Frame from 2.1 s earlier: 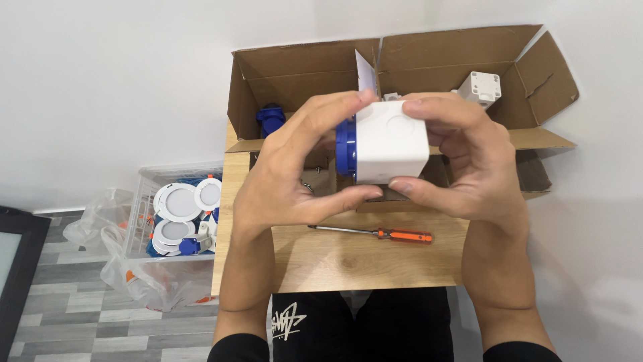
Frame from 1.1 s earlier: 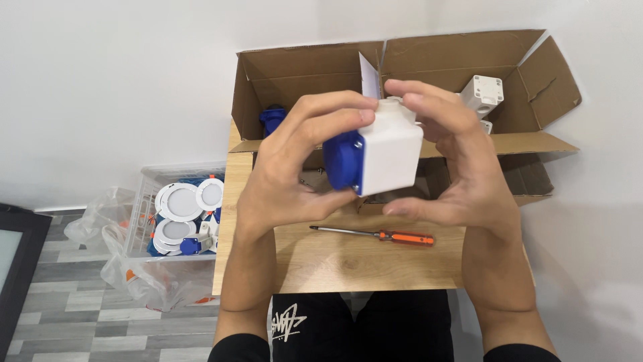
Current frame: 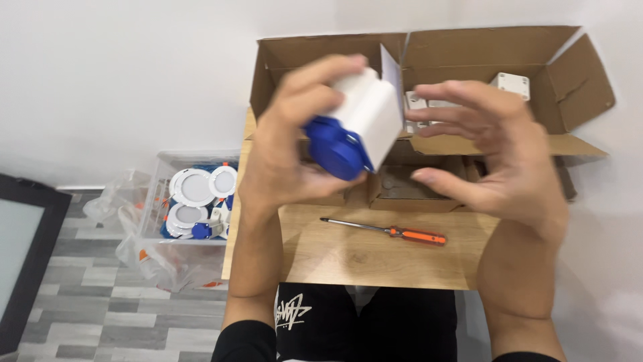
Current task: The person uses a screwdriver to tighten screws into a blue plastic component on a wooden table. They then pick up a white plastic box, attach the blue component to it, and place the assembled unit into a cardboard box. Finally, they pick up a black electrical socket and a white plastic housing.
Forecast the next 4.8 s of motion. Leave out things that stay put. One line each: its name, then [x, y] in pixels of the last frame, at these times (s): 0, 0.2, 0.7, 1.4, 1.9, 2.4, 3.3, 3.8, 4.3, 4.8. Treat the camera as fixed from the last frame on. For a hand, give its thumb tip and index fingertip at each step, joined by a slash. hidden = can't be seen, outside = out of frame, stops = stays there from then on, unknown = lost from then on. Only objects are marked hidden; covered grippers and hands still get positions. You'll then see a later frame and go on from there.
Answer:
assembled white socket box with blue cap: [354, 126] [203, 84] [181, 158] [226, 190] hidden hidden hidden hidden hidden hidden
blue socket with black insert: [287, 108] [287, 108] [287, 108] [287, 108] [287, 108] [291, 114] [306, 78] [308, 227] [350, 267] [377, 269]
left hand: [374, 170]/[340, 105] [250, 110]/[170, 59] [206, 164]/[179, 139] [243, 192]/[236, 177] [283, 73]/[280, 56] [302, 115]/[291, 104] [314, 92]/[312, 70] [325, 258]/[301, 233] [366, 296]/[357, 263] [378, 289]/[389, 264]
right hand: [418, 185]/[452, 93] [452, 169]/[490, 95] [457, 138]/[454, 106] [448, 165]/[454, 121] [474, 154]/[495, 112] [525, 146]/[558, 98] [508, 172]/[521, 148] [498, 191]/[496, 179] [503, 191]/[501, 181] [525, 181]/[522, 176]

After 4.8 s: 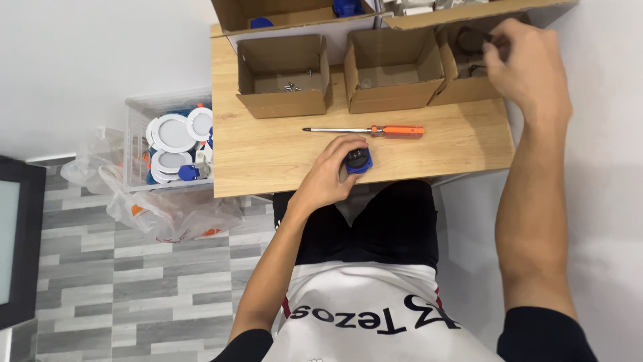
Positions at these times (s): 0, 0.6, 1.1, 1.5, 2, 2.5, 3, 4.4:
blue socket with black insert: [358, 159] [359, 147] [357, 135] [359, 136] [360, 137] [360, 138] [361, 141] [363, 147]
black square gasket: [472, 41] [384, 148] [363, 153] [361, 144] [362, 144] [362, 145] [362, 149] [363, 151]
left hand: [361, 179]/[369, 151] [361, 169]/[355, 141] [354, 157]/[359, 158] [354, 156]/[358, 154] [355, 157]/[358, 155] [357, 160]/[359, 156] [355, 163]/[357, 163] [362, 167]/[356, 145]
right hand: [494, 50]/[492, 47] [393, 158]/[393, 151] [375, 167]/[375, 165] [375, 156]/[372, 155] [373, 155]/[371, 153] [374, 156]/[371, 153] [374, 159]/[371, 162] [375, 150]/[373, 149]

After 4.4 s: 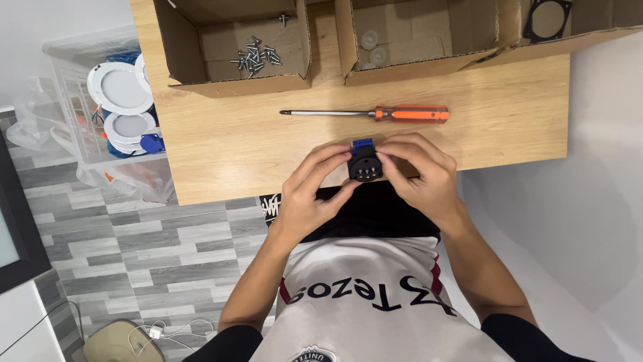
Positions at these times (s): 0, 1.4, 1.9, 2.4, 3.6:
blue socket with black insert: [365, 163] [354, 164] [350, 156] [342, 152] [307, 177]
black square gasket: [365, 165] [353, 164] [350, 156] [344, 151] [304, 176]
left hand: [362, 183]/[355, 159] [363, 189]/[360, 144] [352, 185]/[353, 133] [339, 180]/[337, 127] [334, 207]/[305, 145]
right hand: [381, 156]/[379, 156] outside unknown

